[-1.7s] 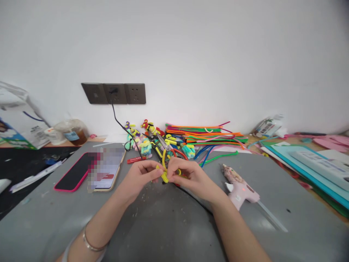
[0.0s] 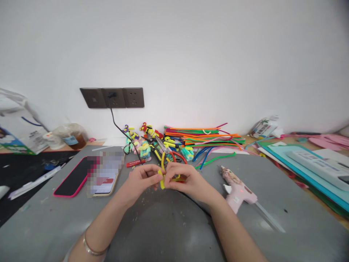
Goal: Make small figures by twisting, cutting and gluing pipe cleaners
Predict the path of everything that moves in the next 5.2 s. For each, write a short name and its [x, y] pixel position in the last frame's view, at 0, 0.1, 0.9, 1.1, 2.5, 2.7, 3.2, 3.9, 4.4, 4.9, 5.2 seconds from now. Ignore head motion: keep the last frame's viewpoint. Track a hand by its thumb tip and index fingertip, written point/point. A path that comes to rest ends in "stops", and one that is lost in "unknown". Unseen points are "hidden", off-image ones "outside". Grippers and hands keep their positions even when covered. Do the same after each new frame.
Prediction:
yellow pipe cleaner: [162, 180] [162, 180] [166, 172] [164, 169] [169, 175] [169, 177] [169, 178] [169, 175] [168, 174] stops
left hand: [166, 176]/[164, 177] [166, 176]/[164, 177] [163, 170]/[159, 169] [162, 168]/[162, 172] [168, 175]/[162, 183] [169, 177]/[162, 186] [171, 179]/[166, 186] [164, 175]/[166, 173] [163, 173]/[167, 174] stops
right hand: [163, 185]/[165, 189] [163, 184]/[165, 189] [168, 165]/[169, 168] [166, 168]/[166, 172] [168, 167]/[164, 165] [166, 173]/[161, 170] [167, 173]/[161, 170] [168, 167]/[173, 170] stops

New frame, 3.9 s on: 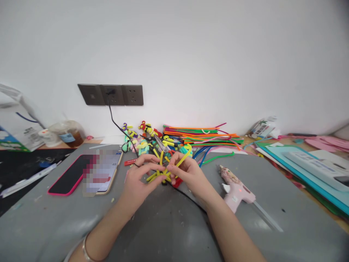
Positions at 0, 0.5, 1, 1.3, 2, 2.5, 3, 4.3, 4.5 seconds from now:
left hand: [163, 173]/[164, 171] [161, 171]/[165, 172] [161, 171]/[165, 175] [160, 170]/[164, 174] [160, 171]/[163, 174] [160, 171]/[163, 174] [160, 171]/[164, 174] [158, 172]/[160, 178] [157, 169]/[159, 171]

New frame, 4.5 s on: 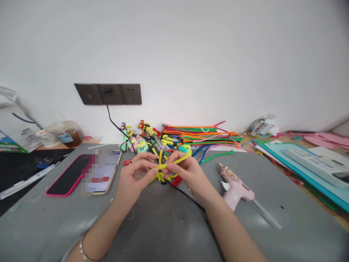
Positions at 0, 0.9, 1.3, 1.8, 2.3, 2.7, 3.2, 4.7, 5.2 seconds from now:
yellow pipe cleaner: [165, 166] [164, 172] [163, 172] [163, 171] [163, 171] [162, 174] [163, 172] [163, 177] [166, 169]
left hand: [155, 168]/[157, 170] [163, 174]/[161, 173] [165, 175]/[161, 172] [163, 174]/[161, 171] [162, 173]/[160, 173] [158, 171]/[156, 176] [161, 172]/[160, 177] [171, 191]/[168, 192] [165, 171]/[166, 176]
right hand: [166, 165]/[169, 167] [163, 172]/[166, 175] [162, 172]/[165, 175] [162, 171]/[161, 175] [162, 172]/[161, 180] [162, 176]/[161, 186] [169, 165]/[170, 172] [162, 177]/[162, 176] [167, 162]/[170, 161]

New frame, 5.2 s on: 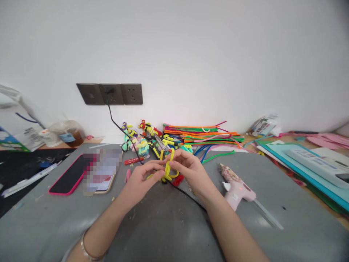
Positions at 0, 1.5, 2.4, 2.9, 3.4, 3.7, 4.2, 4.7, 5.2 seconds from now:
left hand: [166, 171]/[167, 175] [165, 173]/[167, 187] [164, 173]/[159, 190] [163, 173]/[159, 190] [164, 173]/[161, 188] [164, 174]/[166, 186] [166, 177]/[169, 190] [168, 180]/[168, 196] [167, 179]/[170, 193]
right hand: [169, 161]/[171, 161] [166, 164]/[170, 165] [165, 166]/[167, 166] [167, 162]/[167, 167] [167, 164]/[168, 169] [166, 164]/[170, 169] [165, 166]/[169, 170] [164, 169]/[168, 174] [166, 166]/[164, 164]

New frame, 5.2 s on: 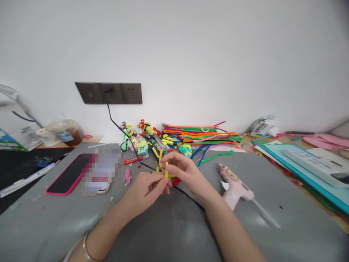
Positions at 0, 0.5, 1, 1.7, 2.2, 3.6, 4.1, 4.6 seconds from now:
yellow pipe cleaner: [166, 172] [167, 173] [165, 174] [162, 168] [163, 168] [159, 168] [157, 168] [156, 170]
left hand: [166, 179]/[169, 193] [168, 176]/[166, 179] [168, 178]/[164, 183] [162, 168]/[158, 178] [166, 170]/[163, 177] [159, 164]/[154, 175] [157, 163]/[155, 172] [156, 163]/[155, 171]
right hand: [165, 166]/[163, 164] [163, 165]/[169, 169] [160, 169]/[166, 173] [163, 164]/[167, 162] [165, 164]/[167, 166] [166, 168]/[166, 173] [163, 170]/[162, 177] [162, 172]/[160, 178]

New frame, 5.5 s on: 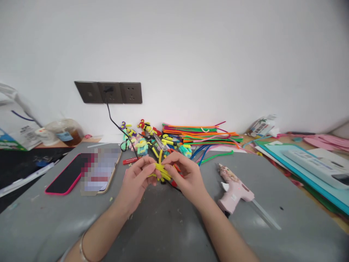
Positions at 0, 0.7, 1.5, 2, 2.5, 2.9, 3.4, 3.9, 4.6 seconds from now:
left hand: [158, 163]/[156, 167] [160, 166]/[157, 165] [155, 161]/[156, 163] [157, 163]/[156, 166] [158, 164]/[154, 162] [159, 168]/[158, 166] [163, 172]/[163, 175] [159, 166]/[159, 168] [158, 163]/[155, 164]
right hand: [165, 165]/[164, 168] [162, 166]/[165, 166] [163, 163]/[166, 169] [159, 168]/[164, 173] [162, 165]/[166, 170] [160, 167]/[165, 172] [160, 169]/[160, 165] [166, 164]/[166, 168] [164, 168]/[161, 174]

